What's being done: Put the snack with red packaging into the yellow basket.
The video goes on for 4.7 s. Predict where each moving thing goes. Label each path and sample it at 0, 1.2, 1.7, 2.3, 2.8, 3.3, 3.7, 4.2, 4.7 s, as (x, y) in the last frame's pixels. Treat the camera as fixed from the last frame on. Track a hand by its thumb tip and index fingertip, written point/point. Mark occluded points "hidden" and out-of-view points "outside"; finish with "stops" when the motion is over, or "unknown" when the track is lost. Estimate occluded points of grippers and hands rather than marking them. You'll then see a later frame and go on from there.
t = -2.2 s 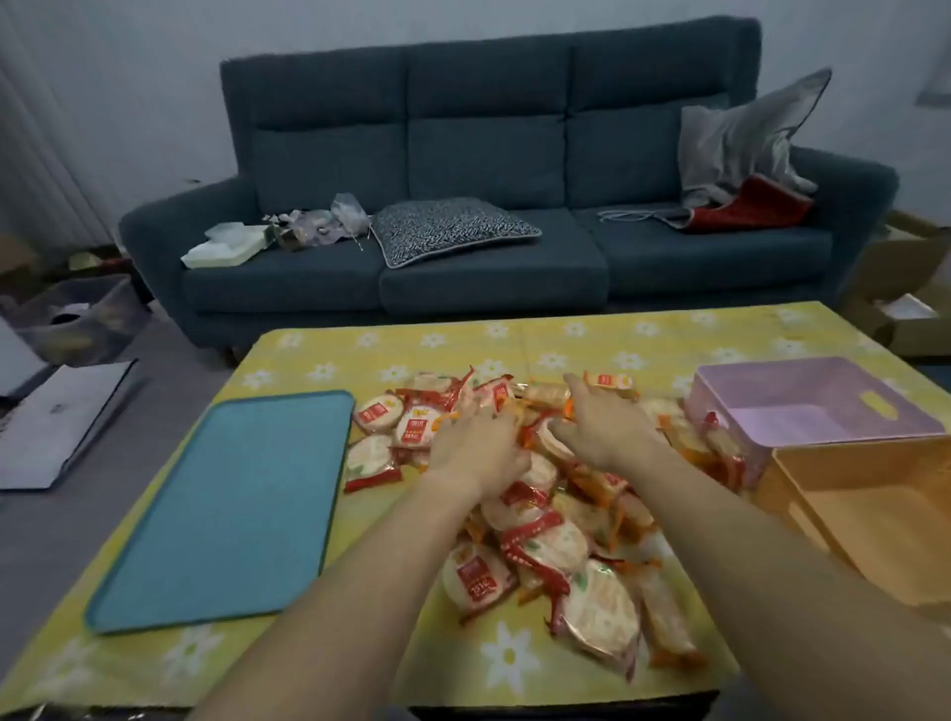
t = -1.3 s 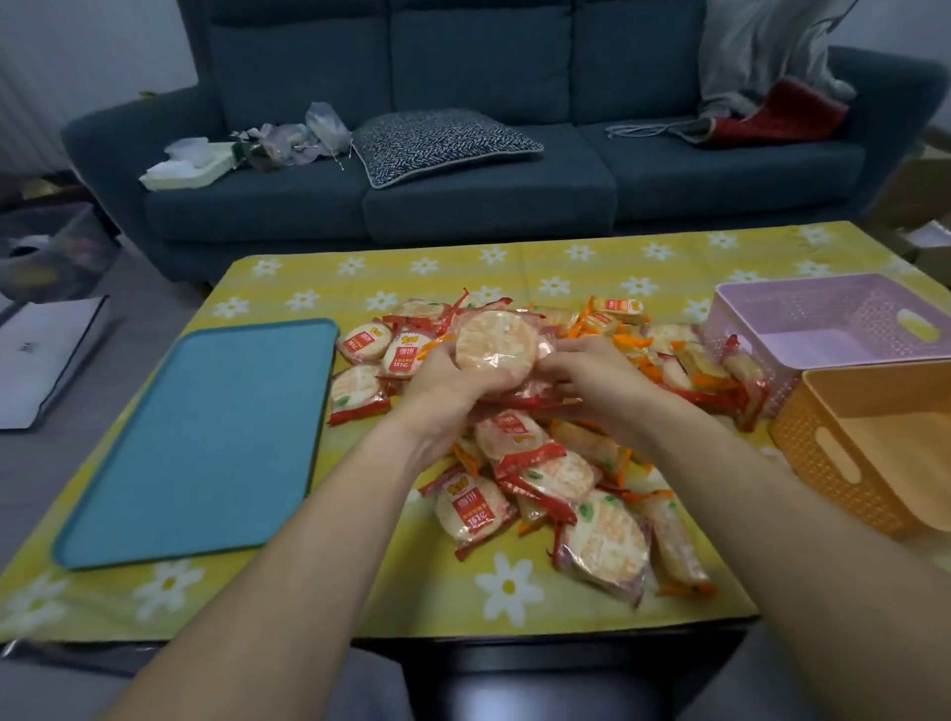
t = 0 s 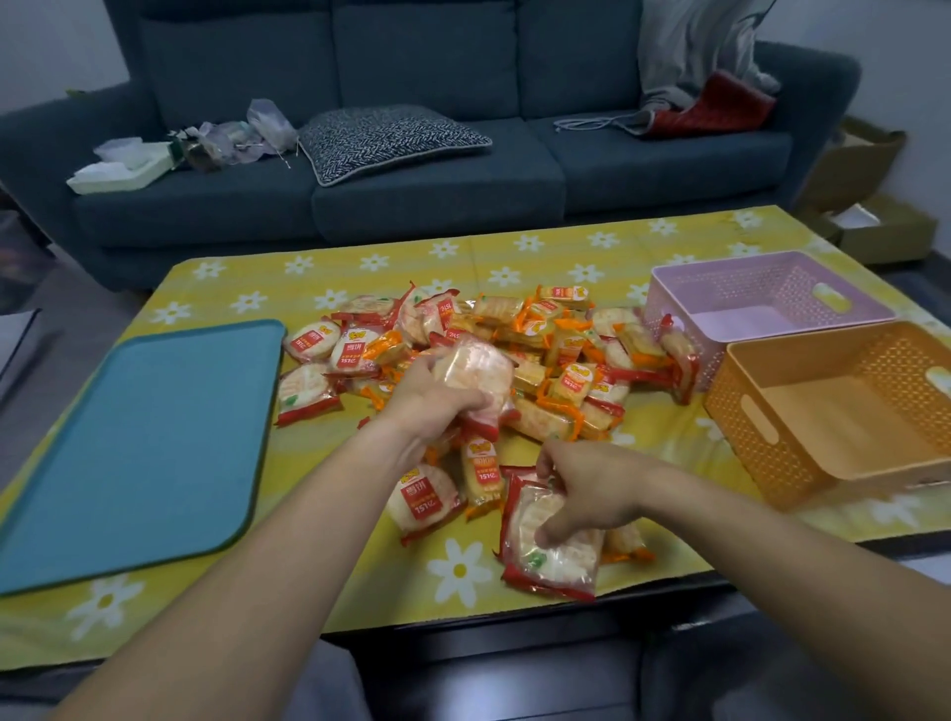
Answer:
yellow-orange plastic basket: (835, 409) (856, 424) (805, 454) stops
round rice cracker in red wrapper: (475, 381) (793, 409) (720, 434) (717, 401) (697, 422) (700, 438) (704, 450) (700, 440) (710, 448)
bunch of red-wrapped rice crackers: (550, 535) (890, 443) (848, 469) (848, 469) (848, 469) (848, 469) (817, 457) (854, 453) (833, 471)
left hand: (498, 401)/(453, 359) (787, 406)/(719, 357) (712, 377)/(722, 356) (695, 382)/(729, 378) (719, 385)/(716, 380) (721, 419)/(740, 357) (754, 404)/(727, 386) (744, 405)/(720, 387) (754, 397)/(770, 332)
right hand: (532, 539)/(541, 475) (830, 384)/(836, 395) (750, 431)/(767, 418) (755, 432)/(764, 417) (738, 416)/(759, 409) (740, 387)/(731, 405) (780, 487)/(776, 437) (830, 434)/(831, 414) (754, 408)/(779, 390)

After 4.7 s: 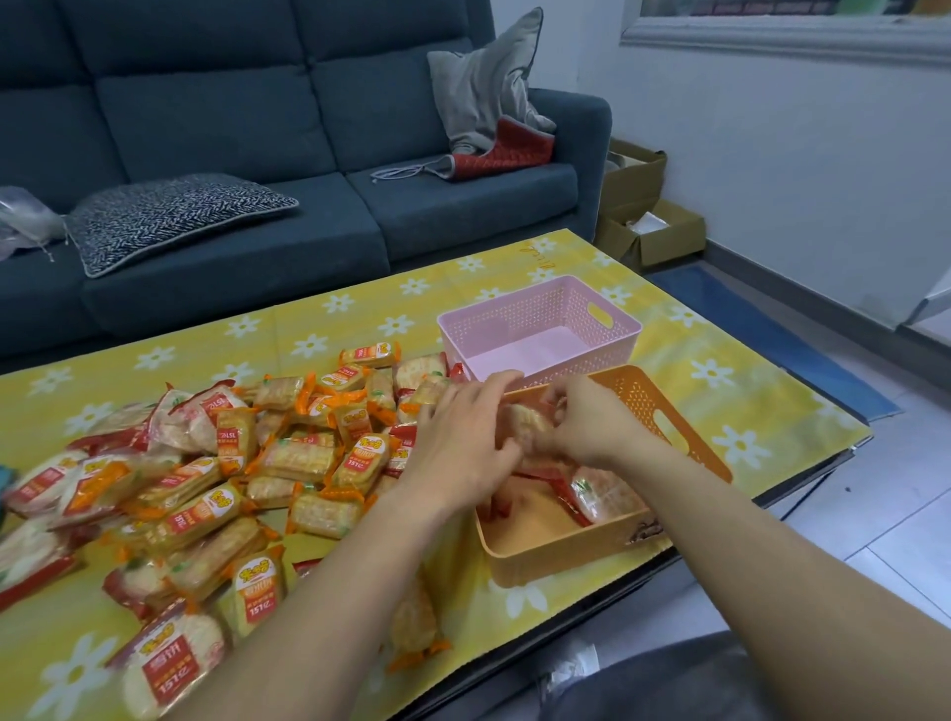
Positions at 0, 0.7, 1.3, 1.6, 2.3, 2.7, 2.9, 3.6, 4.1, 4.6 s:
round rice cracker in red wrapper: (493, 501) (507, 495) hidden hidden hidden hidden (482, 480) (463, 475) (463, 475) hidden
bunch of red-wrapped rice crackers: (602, 494) (586, 496) (537, 461) (588, 461) (582, 433) (536, 455) (529, 469) (498, 468) (498, 468) hidden
round rice cracker in red wrapper: (314, 615) (314, 615) (314, 615) (314, 615) (314, 615) (314, 615) (314, 615) (208, 689) outside hidden
round rice cracker in red wrapper: (171, 663) (171, 663) (171, 663) (171, 663) (171, 663) (171, 663) (171, 663) (164, 669) (98, 561) outside
round rice cracker in red wrapper: (30, 559) (30, 559) (30, 559) (30, 559) (30, 559) (30, 559) (30, 559) (30, 559) (30, 559) outside
left hand: (517, 440)/(520, 370) (528, 464)/(515, 436) (544, 479)/(542, 407) (532, 458)/(536, 426) (541, 459)/(530, 427) (547, 468)/(526, 409) (471, 448)/(465, 411) (194, 671)/(160, 599) (177, 555)/(153, 529) outside
right hand: (527, 447)/(547, 423) (589, 509)/(569, 465) (544, 488)/(542, 463) (580, 461)/(603, 439) (569, 424)/(607, 415) (551, 468)/(556, 470) (539, 414)/(540, 426) (315, 646)/(308, 560) (177, 556)/(210, 552) (87, 599)/(97, 601)

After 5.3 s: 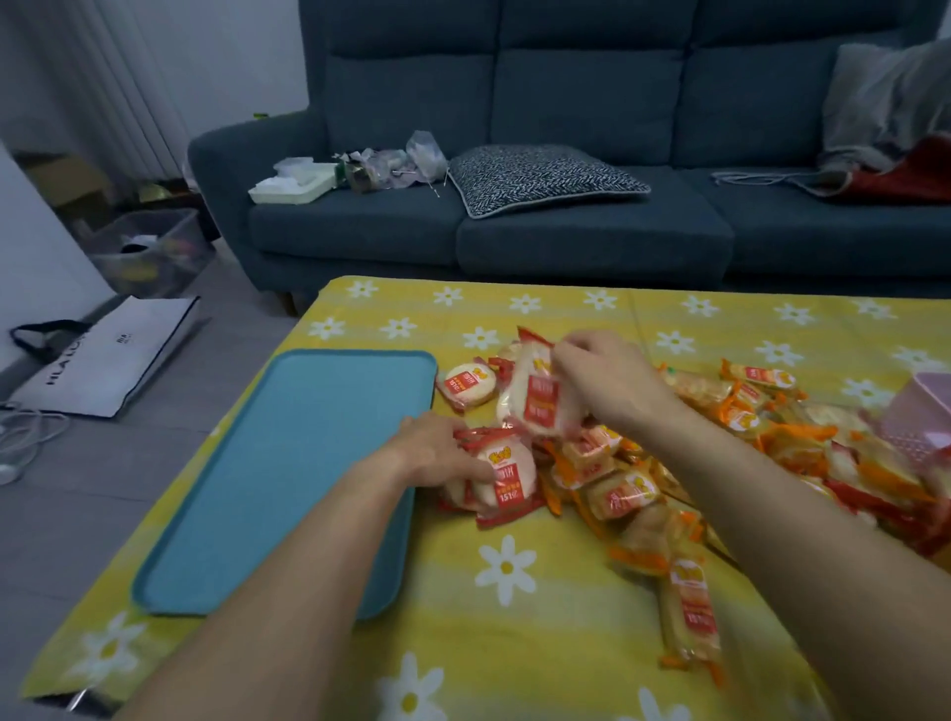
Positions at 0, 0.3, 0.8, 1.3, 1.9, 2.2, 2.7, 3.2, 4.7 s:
round rice cracker in red wrapper: (502, 476) (498, 490) (489, 352) (502, 379) (535, 303) outside outside outside hidden
round rice cracker in red wrapper: (468, 479) (468, 489) (468, 381) (474, 406) (512, 349) (828, 406) hidden hidden hidden
round rice cracker in red wrapper: (541, 394) (520, 401) (554, 395) (534, 339) (632, 290) outside outside outside hidden
round rice cracker in red wrapper: (468, 384) (468, 384) (458, 387) (459, 410) (507, 368) hidden hidden hidden hidden
left hand: (507, 476)/(473, 441) (486, 486)/(460, 431) (489, 353)/(469, 352) (496, 381)/(480, 372) (530, 309)/(503, 311) outside/(876, 356) outside outside outside
right hand: (550, 349)/(552, 381) (506, 397)/(517, 381) (546, 397)/(556, 369) (520, 332)/(533, 344) (622, 303)/(643, 271) outside outside outside outside

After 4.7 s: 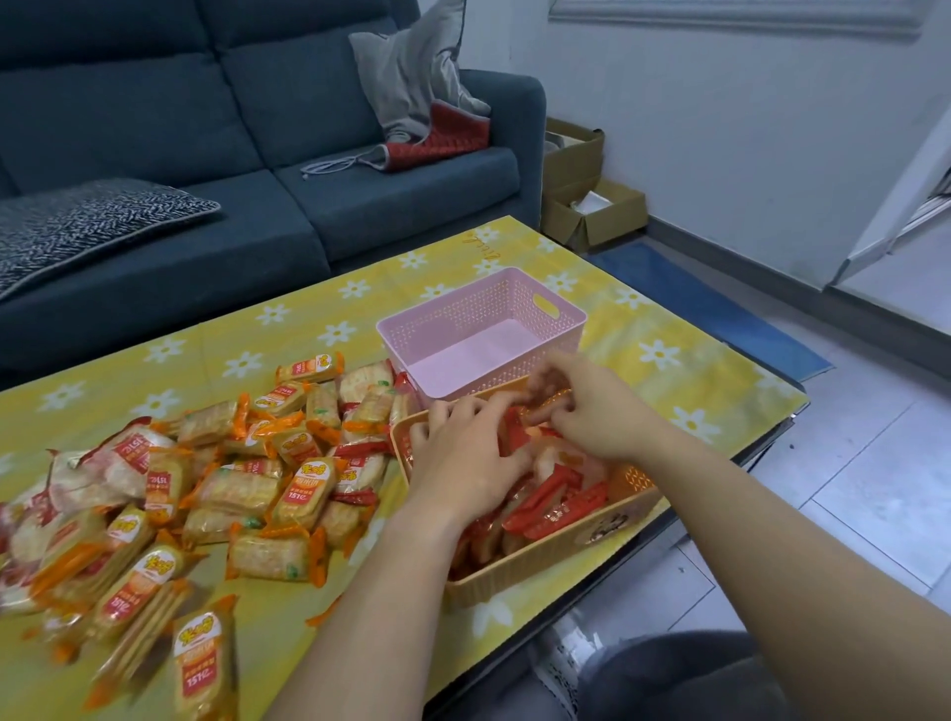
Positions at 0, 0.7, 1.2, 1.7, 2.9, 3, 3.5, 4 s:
left hand: (538, 437)/(525, 394) (532, 447)/(517, 416) (527, 444)/(515, 414) (540, 451)/(539, 388) (493, 463)/(482, 457) (488, 496)/(471, 478) (432, 412)/(447, 420) (573, 392)/(570, 385)
right hand: (566, 415)/(534, 397) (603, 458)/(595, 439) (597, 409)/(582, 409) (561, 439)/(539, 422) (539, 394)/(553, 410) (558, 393)/(547, 403) (547, 377)/(522, 363) (583, 366)/(576, 393)

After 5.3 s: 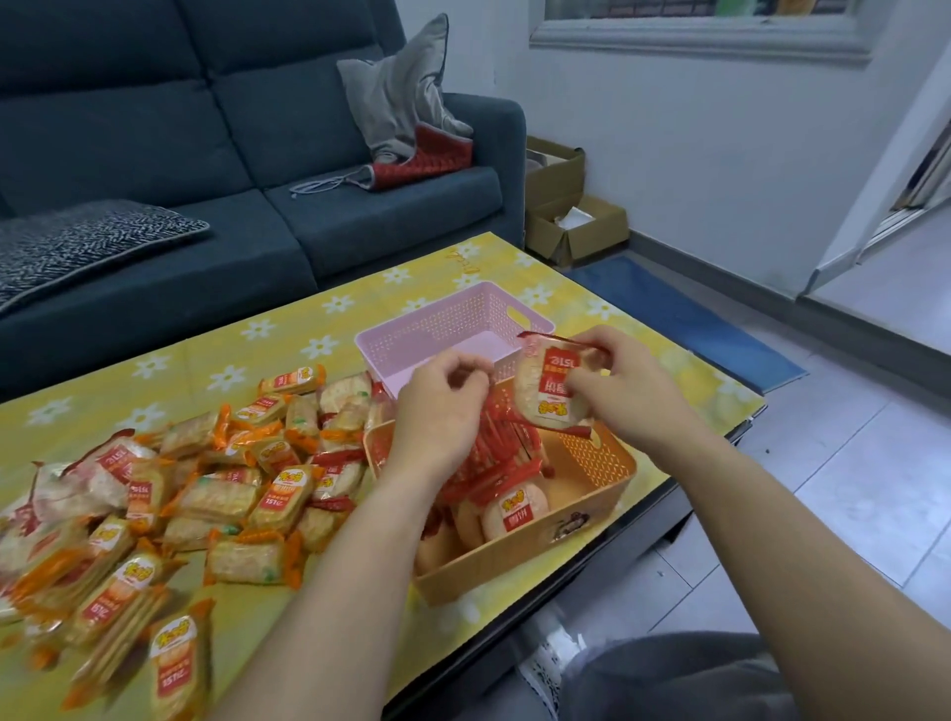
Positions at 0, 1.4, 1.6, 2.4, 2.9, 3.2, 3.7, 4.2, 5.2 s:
left hand: (476, 370)/(499, 372) (445, 413)/(443, 428) (437, 397)/(435, 407) (480, 473)/(496, 467) (450, 410)/(439, 416) (418, 405)/(409, 414) (422, 481)/(391, 454) (418, 519)/(392, 501) (307, 450)/(304, 451)
right hand: (567, 368)/(561, 347) (551, 417)/(519, 380) (576, 384)/(556, 380) (568, 407)/(571, 401) (554, 439)/(561, 458) (539, 437)/(551, 460) (434, 502)/(442, 520) (425, 535)/(441, 546) (337, 443)/(332, 423)

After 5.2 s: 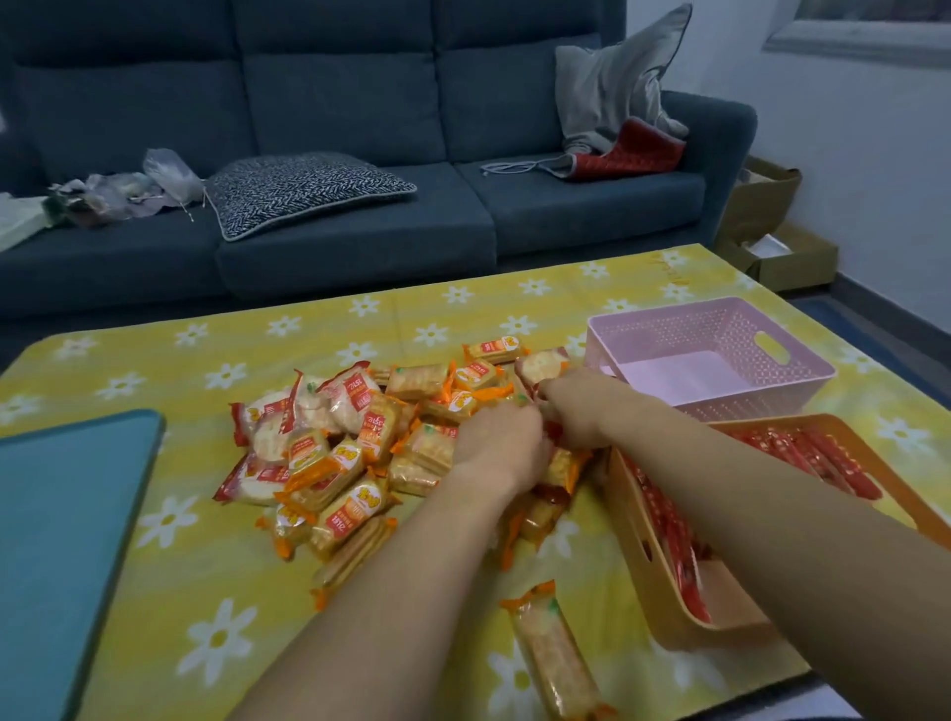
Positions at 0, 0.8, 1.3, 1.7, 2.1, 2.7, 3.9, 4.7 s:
bunch of red-wrapped rice crackers: (547, 428) (527, 368) (463, 377) (293, 363) (237, 407) (210, 396) (793, 530) (777, 590)
bunch of red-wrapped rice crackers: hidden (591, 370) (593, 406) (472, 375) (344, 379) (325, 382) (871, 485) (759, 483)
left hand: (538, 431)/(526, 430) (549, 388)/(522, 357) (485, 377)/(428, 356) (324, 371)/(316, 377) (266, 394)/(267, 405) (239, 387)/(242, 387) (849, 576)/(758, 481) (716, 472)/(721, 461)
right hand: (557, 431)/(549, 408) (587, 334)/(583, 338) (603, 393)/(593, 377) (483, 379)/(488, 347) (347, 370)/(340, 355) (332, 399)/(319, 349) (883, 452)/(856, 488) (770, 510)/(792, 419)

